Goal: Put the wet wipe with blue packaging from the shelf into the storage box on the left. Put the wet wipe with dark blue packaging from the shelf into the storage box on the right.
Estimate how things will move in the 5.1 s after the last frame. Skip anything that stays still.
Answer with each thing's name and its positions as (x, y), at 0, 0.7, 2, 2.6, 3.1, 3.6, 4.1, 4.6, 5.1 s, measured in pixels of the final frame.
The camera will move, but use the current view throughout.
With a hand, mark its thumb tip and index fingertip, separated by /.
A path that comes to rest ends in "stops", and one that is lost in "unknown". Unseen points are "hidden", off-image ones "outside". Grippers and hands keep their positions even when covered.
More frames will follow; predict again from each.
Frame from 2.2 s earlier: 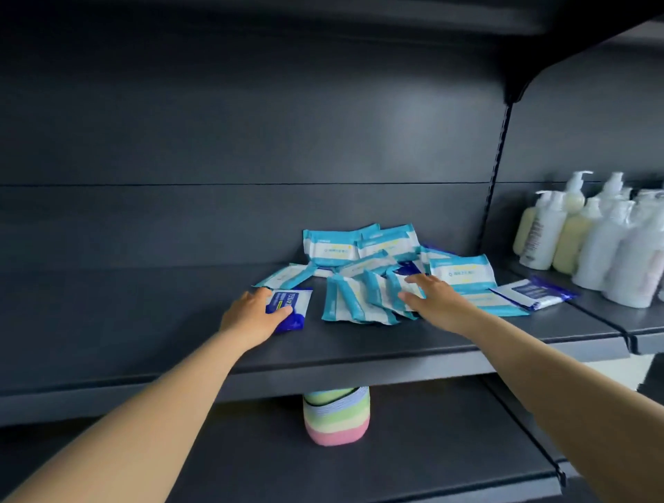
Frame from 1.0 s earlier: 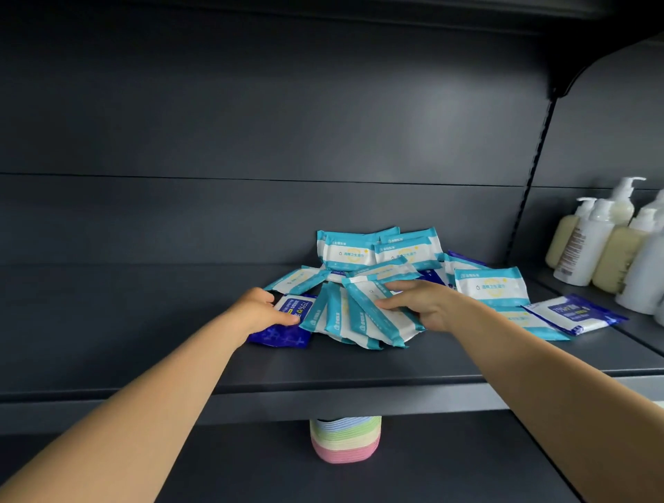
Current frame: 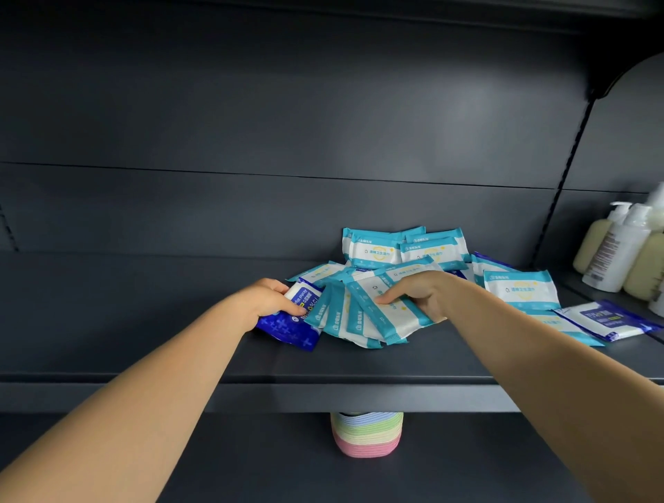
dark blue wet wipe pack: (294, 314) (80, 394) outside outside outside outside outside outside outside
bunch of light blue wet wipe packs: (385, 304) (218, 392) outside outside outside outside outside outside hidden
left hand: (305, 316)/(300, 302) (102, 382)/(119, 351) outside outside outside outside outside outside outside
right hand: (375, 307)/(378, 300) (232, 385)/(222, 369) outside outside outside outside outside outside outside

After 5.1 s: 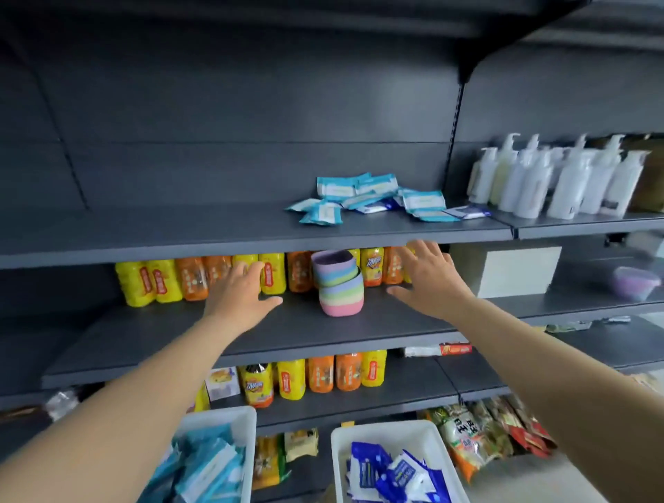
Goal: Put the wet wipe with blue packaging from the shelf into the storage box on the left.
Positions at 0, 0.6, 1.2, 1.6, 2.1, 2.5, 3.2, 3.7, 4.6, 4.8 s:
light blue wet wipe pack: (323, 214) (323, 214) (322, 221) (318, 218) (269, 207) (155, 281) outside outside stops
light blue wet wipe pack: (366, 200) (366, 200) (359, 201) (357, 204) (335, 190) (226, 274) (204, 462) stops
left hand: (283, 293)/(261, 259) (326, 215)/(304, 206) (327, 220)/(306, 218) (319, 221)/(313, 219) (271, 209)/(267, 206) (153, 278)/(159, 276) (125, 499)/outside outside (177, 390)/(172, 363) (223, 319)/(218, 294)
right hand: (387, 285)/(393, 245) (376, 211)/(386, 190) (360, 197)/(375, 188) (357, 203)/(373, 197) (339, 190)/(345, 187) (238, 274)/(237, 267) (211, 462)/(221, 458) (206, 463)/(222, 449) (241, 386)/(254, 351) (281, 319)/(286, 293)

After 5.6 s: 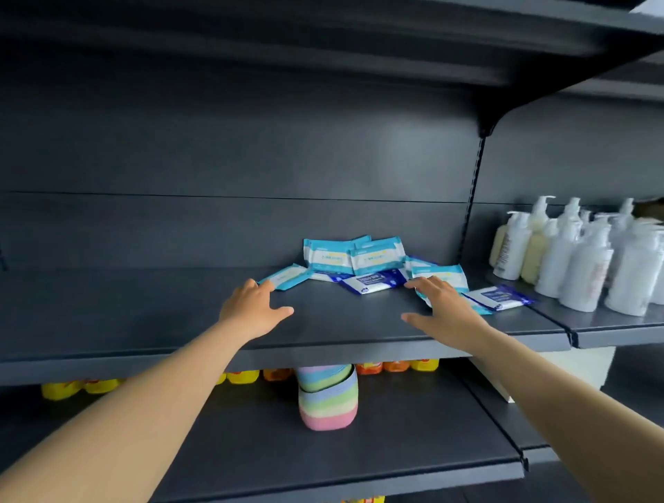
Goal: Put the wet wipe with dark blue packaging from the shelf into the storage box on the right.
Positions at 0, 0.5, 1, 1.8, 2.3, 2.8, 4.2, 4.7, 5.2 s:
light blue wet wipe pack: (285, 277) (285, 277) (291, 280) (228, 340) (123, 493) outside outside stops
dark blue wet wipe pack: (373, 281) (373, 281) (355, 290) (347, 342) (304, 401) outside outside outside outside
left hand: (293, 303)/(272, 282) (284, 274)/(273, 270) (289, 283)/(280, 271) (237, 344)/(218, 336) (125, 497)/(111, 488) outside outside outside outside
right hand: (400, 313)/(403, 282) (368, 280)/(375, 269) (353, 291)/(366, 276) (338, 345)/(361, 327) (300, 402)/(317, 395) outside outside outside outside

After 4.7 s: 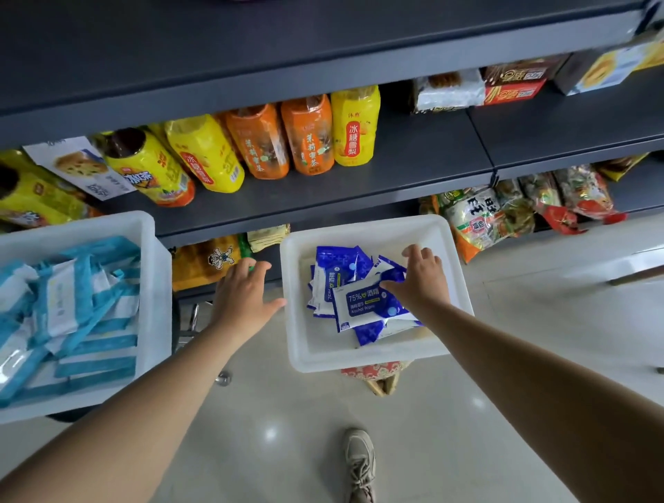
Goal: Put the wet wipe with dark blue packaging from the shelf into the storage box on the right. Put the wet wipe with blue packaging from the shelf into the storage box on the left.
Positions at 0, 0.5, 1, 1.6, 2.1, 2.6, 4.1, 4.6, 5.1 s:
dark blue wet wipe pack: (369, 300) (326, 298) stops
bunch of light blue wet wipe packs: hidden hidden hidden hidden hidden hidden outside outside (14, 368)
left hand: (286, 296)/(267, 261) (305, 218)/(282, 152) unknown
right hand: (382, 279)/(403, 252) (409, 213)/(428, 142) unknown

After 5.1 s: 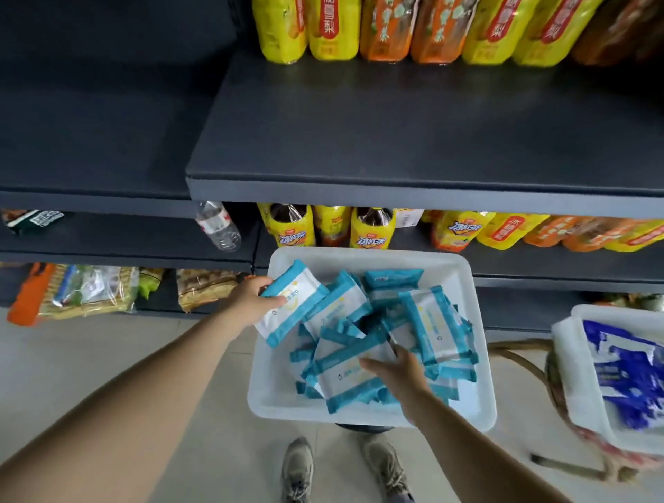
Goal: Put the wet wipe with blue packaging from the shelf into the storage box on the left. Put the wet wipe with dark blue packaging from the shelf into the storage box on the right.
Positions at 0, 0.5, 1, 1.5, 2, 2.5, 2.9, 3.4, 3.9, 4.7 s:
light blue wet wipe pack: (289, 302) (336, 305) (336, 305) (359, 334) hidden hidden hidden hidden hidden hidden
bunch of light blue wet wipe packs: (354, 371) (341, 374) (348, 375) (356, 369) (356, 369) hidden hidden hidden hidden hidden
left hand: (286, 298)/(277, 290) (329, 300)/(317, 298) (321, 295)/(310, 280) (372, 313)/(354, 288) unknown
right hand: (359, 360)/(369, 353) (348, 367)/(368, 370) (364, 374)/(387, 358) (481, 409)/(499, 370) unknown

